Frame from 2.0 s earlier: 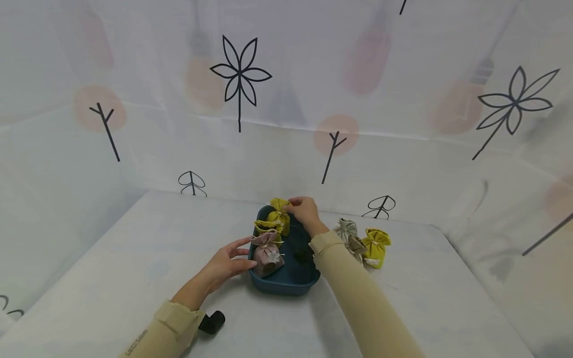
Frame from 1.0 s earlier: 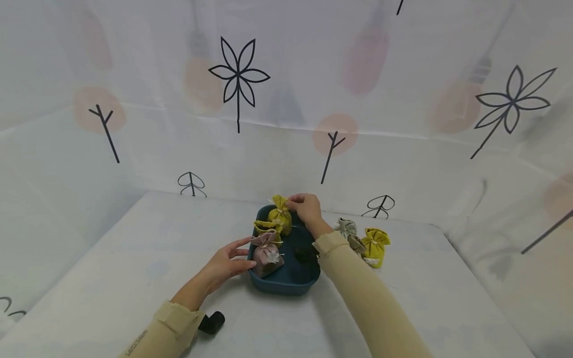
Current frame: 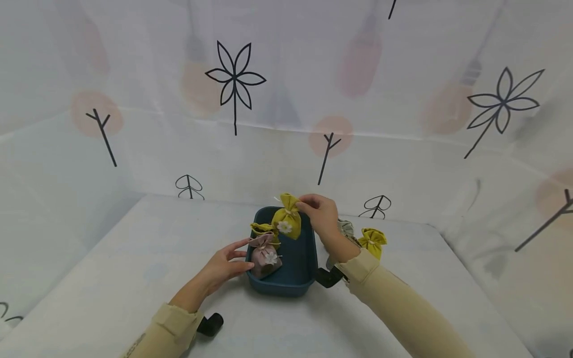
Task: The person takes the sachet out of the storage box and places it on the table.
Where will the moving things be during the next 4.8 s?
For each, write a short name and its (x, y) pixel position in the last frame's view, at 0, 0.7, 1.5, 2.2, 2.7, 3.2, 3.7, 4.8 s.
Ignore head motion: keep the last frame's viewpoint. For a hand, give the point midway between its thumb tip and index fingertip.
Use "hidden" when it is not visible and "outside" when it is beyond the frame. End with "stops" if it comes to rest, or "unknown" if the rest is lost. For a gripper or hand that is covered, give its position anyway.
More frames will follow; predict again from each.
yellow sachet with white flower: (286, 218) (301, 232) (334, 250) (365, 268) (376, 274) (375, 270) (373, 267) (375, 271)
right hand: (305, 202) (322, 214) (360, 227) (397, 242) (409, 253) (405, 252) (402, 254) (398, 250)

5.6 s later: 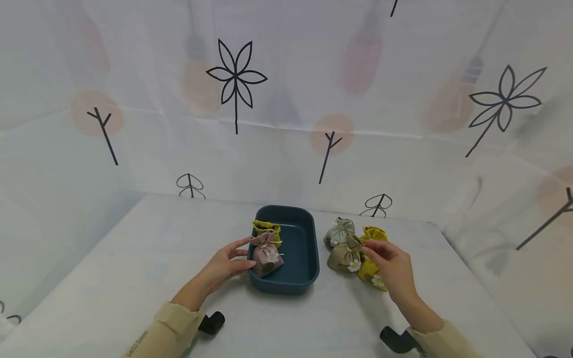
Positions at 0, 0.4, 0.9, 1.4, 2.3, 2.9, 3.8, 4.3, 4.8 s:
right hand: (373, 247) (359, 245) (344, 239) (326, 231) (306, 216) (288, 215) (278, 229) (281, 216) (285, 207)

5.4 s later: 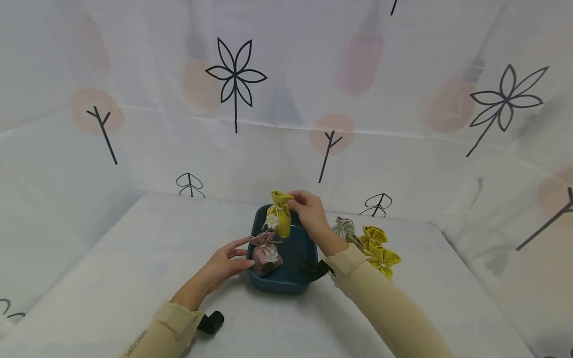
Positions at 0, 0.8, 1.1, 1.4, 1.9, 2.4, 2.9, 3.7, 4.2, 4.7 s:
yellow sachet with white flower: (279, 216) (296, 233) (304, 244) (313, 252) (332, 266) (344, 273) (352, 280) (352, 282) (347, 285) (347, 285)
right hand: (295, 199) (316, 214) (325, 224) (335, 234) (353, 248) (368, 256) (373, 262) (373, 257) (370, 252) (355, 249)

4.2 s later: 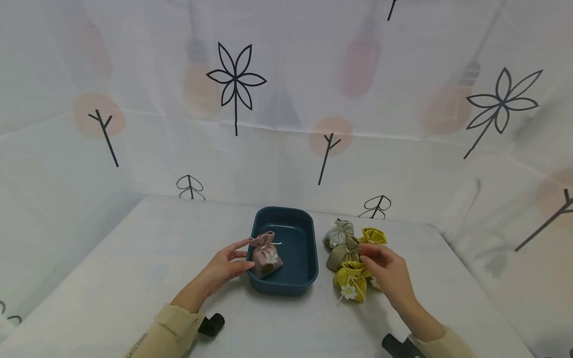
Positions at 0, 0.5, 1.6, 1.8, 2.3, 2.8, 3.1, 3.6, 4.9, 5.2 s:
right hand: (369, 253) (355, 250) (320, 241) (315, 238) (303, 231) (290, 227) (281, 228) (273, 237) (276, 229) (278, 228)

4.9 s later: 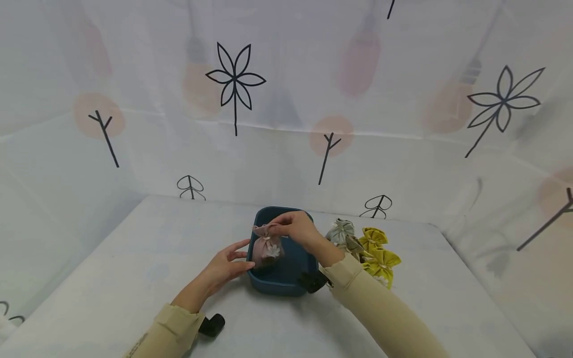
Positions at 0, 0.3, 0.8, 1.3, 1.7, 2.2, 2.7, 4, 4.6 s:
pink sachet with white flower: (268, 248) (270, 247) (277, 248) (290, 267) (301, 276) (327, 297) (353, 308) (389, 294) (385, 293)
right hand: (276, 229) (278, 228) (291, 228) (306, 246) (322, 257) (349, 276) (378, 287) (413, 276) (404, 272)

